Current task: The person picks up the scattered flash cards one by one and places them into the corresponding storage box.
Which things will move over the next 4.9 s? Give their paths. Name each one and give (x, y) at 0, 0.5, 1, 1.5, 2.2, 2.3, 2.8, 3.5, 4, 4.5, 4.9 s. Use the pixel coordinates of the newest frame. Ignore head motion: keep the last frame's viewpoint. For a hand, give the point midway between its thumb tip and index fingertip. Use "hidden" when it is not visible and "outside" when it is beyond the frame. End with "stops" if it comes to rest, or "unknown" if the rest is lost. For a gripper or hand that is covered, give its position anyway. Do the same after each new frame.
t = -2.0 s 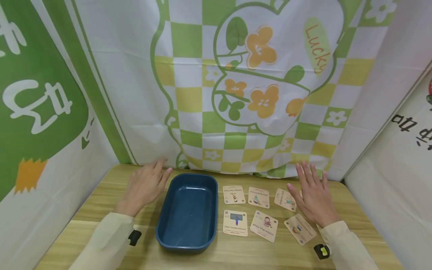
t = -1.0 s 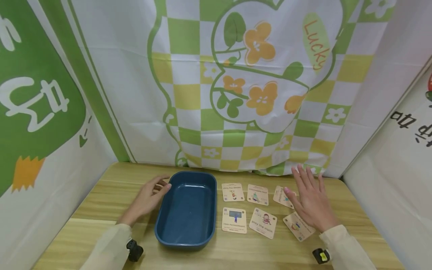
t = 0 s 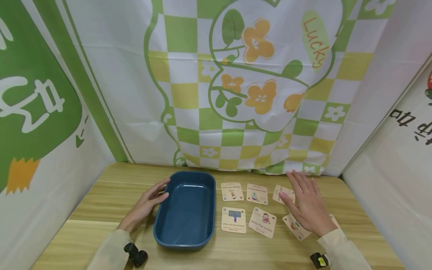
flash card with a child at a brown desk: (333, 223) (333, 223) (333, 223) (333, 223) (327, 225) (327, 225) (329, 227) (334, 228) (336, 229) (340, 233) (340, 223)
right hand: (277, 181) (282, 190) (296, 206) (313, 213) (319, 219) (319, 219) (322, 222) (326, 219) (330, 214) (334, 215) (339, 208)

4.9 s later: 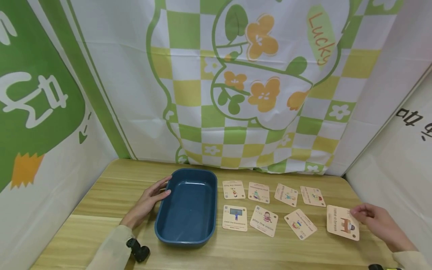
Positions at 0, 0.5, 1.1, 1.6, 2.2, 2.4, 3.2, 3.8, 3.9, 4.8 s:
flash card with a child at a brown desk: (343, 223) (325, 211) (293, 201) (263, 195) (232, 190) (222, 189) (209, 201) (207, 202) (206, 203) (200, 209)
right hand: (342, 208) (328, 200) (297, 191) (266, 186) (235, 179) (225, 180) (208, 187) (207, 190) stops

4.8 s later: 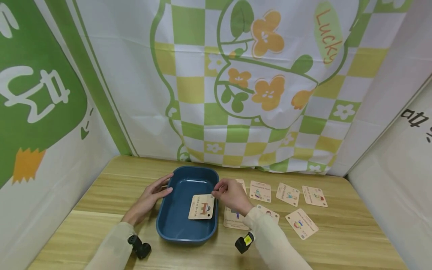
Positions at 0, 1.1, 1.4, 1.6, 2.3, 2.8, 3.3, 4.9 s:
right hand: (208, 191) (237, 195) (250, 197) (259, 200) (286, 212) (294, 219) (292, 223) (305, 213)

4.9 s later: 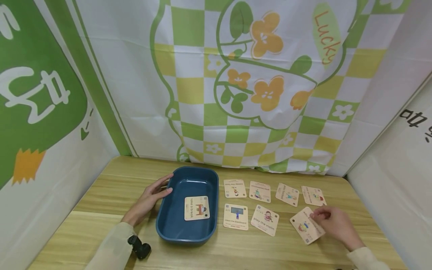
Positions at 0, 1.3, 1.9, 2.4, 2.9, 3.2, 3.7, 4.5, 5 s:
flash card with a child in blue and yellow: (307, 226) (287, 199) (270, 196) (248, 192) (228, 191) (219, 193) (211, 196) (204, 205) (203, 206)
right hand: (304, 213) (288, 204) (272, 199) (251, 196) (233, 195) (223, 197) (215, 199) (210, 202) (211, 201)

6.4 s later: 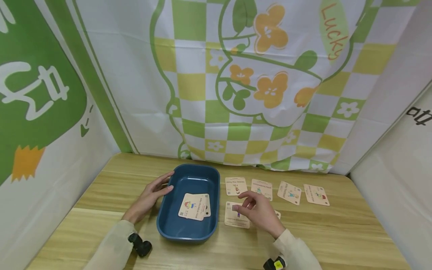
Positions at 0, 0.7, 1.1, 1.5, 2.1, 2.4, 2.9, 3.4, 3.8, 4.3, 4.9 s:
flash card with a girl playing violin: (277, 215) (277, 215) (266, 218) (268, 221) (273, 219) (275, 220) (276, 214) (267, 206) (256, 200) (234, 195) (215, 194)
right hand: (230, 200) (260, 213) (265, 219) (268, 220) (275, 215) (279, 215) (279, 212) (272, 205) (259, 201) (239, 197) (222, 195)

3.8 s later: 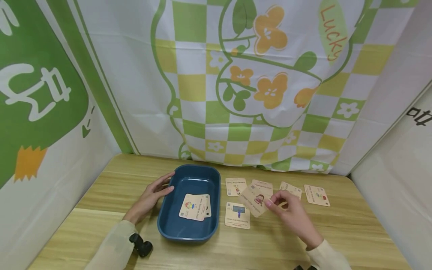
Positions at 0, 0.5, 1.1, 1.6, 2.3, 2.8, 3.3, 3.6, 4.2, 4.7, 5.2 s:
flash card with a girl playing violin: (256, 200) (234, 195) (215, 194) (210, 204) (197, 217) stops
right hand: (260, 201) (240, 197) (222, 196) (218, 202) (216, 205) (225, 205) (232, 212) (234, 215) (235, 215) (238, 211) (243, 207)

